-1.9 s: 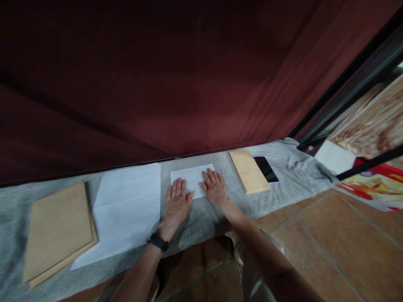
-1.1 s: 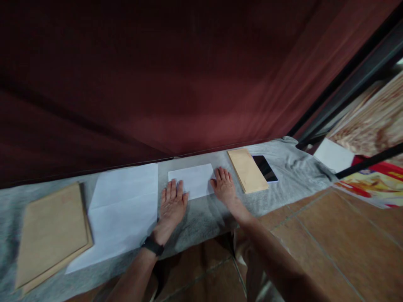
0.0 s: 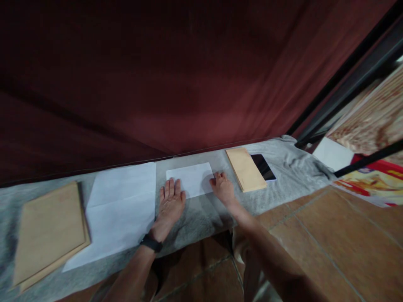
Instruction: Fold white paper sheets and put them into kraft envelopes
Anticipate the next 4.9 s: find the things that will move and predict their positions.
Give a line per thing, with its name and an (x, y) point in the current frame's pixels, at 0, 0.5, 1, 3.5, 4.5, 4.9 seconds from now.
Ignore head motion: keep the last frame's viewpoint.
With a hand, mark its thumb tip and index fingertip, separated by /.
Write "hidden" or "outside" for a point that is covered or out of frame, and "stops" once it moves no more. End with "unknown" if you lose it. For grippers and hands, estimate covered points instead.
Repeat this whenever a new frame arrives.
folded white paper sheet: (190, 182) (191, 183) (194, 187) (197, 192) stops
left hand: (182, 194)/(177, 182) (188, 195)/(187, 180) (187, 205)/(201, 191) unknown
right hand: (212, 181)/(214, 178) (209, 183)/(210, 185) (212, 180)/(209, 182) (188, 198)/(189, 184) (194, 191)/(190, 181) (204, 188)/(198, 179)

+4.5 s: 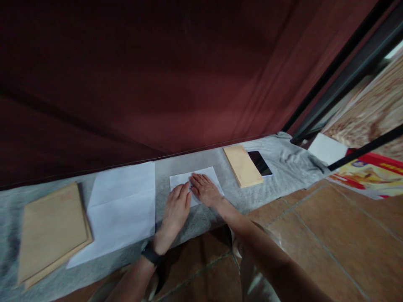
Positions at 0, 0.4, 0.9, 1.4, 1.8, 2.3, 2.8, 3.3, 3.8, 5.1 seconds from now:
left hand: (189, 194)/(190, 185) (197, 192)/(198, 179) (196, 187)/(196, 176) (189, 188)/(185, 176) (192, 190)/(189, 177) (202, 200)/(200, 185) (199, 200)/(199, 189) (199, 204)/(201, 192) (189, 199)/(184, 186) (199, 189)/(194, 177)
right hand: (193, 188)/(189, 179) (203, 185)/(197, 177) (208, 184)/(203, 176) (196, 189)/(196, 178) (197, 189)/(197, 178) (208, 182)/(209, 172) (193, 188)/(190, 179) (198, 185)/(196, 175) (205, 183)/(206, 172) (209, 182)/(210, 172)

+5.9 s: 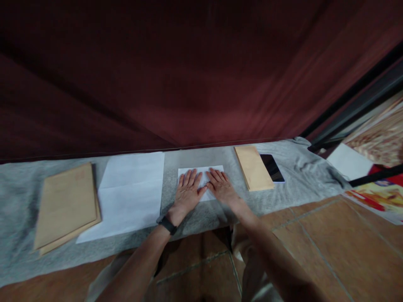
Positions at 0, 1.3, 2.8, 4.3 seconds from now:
left hand: (205, 188)/(201, 175) (202, 191)/(197, 177) (199, 193)/(199, 180) (188, 183)/(181, 172)
right hand: (208, 184)/(207, 174) (215, 185)/(219, 173) (201, 185)/(199, 175) (225, 176)/(228, 181)

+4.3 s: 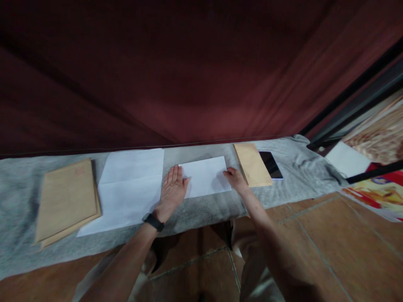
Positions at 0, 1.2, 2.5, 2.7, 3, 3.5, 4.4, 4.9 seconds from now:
folded white paper sheet: (203, 177) (191, 185) (197, 180) (197, 179) (198, 176) stops
left hand: (188, 179)/(181, 168) (185, 176)/(185, 171) (187, 195)/(189, 194) (184, 186)/(181, 191) (182, 178)/(182, 182) (184, 174)/(184, 179) (182, 175)/(183, 177) (182, 174)/(182, 176)
right hand: (224, 172)/(227, 177) (199, 207)/(191, 206) (210, 194)/(208, 198) (210, 184)/(212, 191) (210, 177)/(212, 180) (209, 173)/(213, 174) (214, 172)/(216, 172) (214, 172)/(217, 172)

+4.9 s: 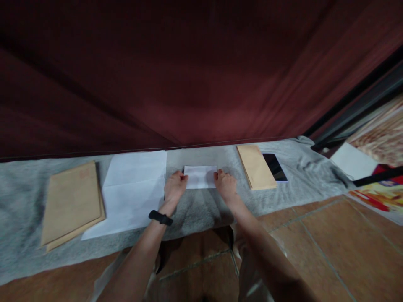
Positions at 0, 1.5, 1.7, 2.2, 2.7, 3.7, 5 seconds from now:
left hand: (185, 177)/(185, 178) (186, 177)/(185, 177) (186, 177)/(185, 177) (188, 177)/(185, 172) (201, 182)/(197, 170) (195, 183)/(189, 171) (196, 173)/(194, 168)
right hand: (217, 174)/(220, 174) (198, 184)/(201, 172) (200, 183)/(202, 172) (200, 183)/(202, 171) (203, 183)/(202, 171) (218, 177)/(218, 171) (213, 174)/(210, 174)

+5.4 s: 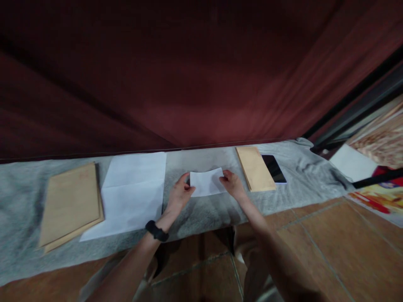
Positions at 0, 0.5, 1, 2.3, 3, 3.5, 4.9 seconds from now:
left hand: (193, 188)/(191, 175) (191, 189)/(192, 181) (209, 195)/(210, 179) (210, 202)/(206, 186) (211, 202)/(198, 184) (211, 193)/(208, 177) (199, 189)/(194, 175)
right hand: (222, 179)/(219, 177) (203, 187)/(200, 178) (207, 193)/(202, 180) (207, 190)/(206, 178) (215, 188)/(219, 175) (216, 188)/(218, 175) (210, 189)/(214, 175)

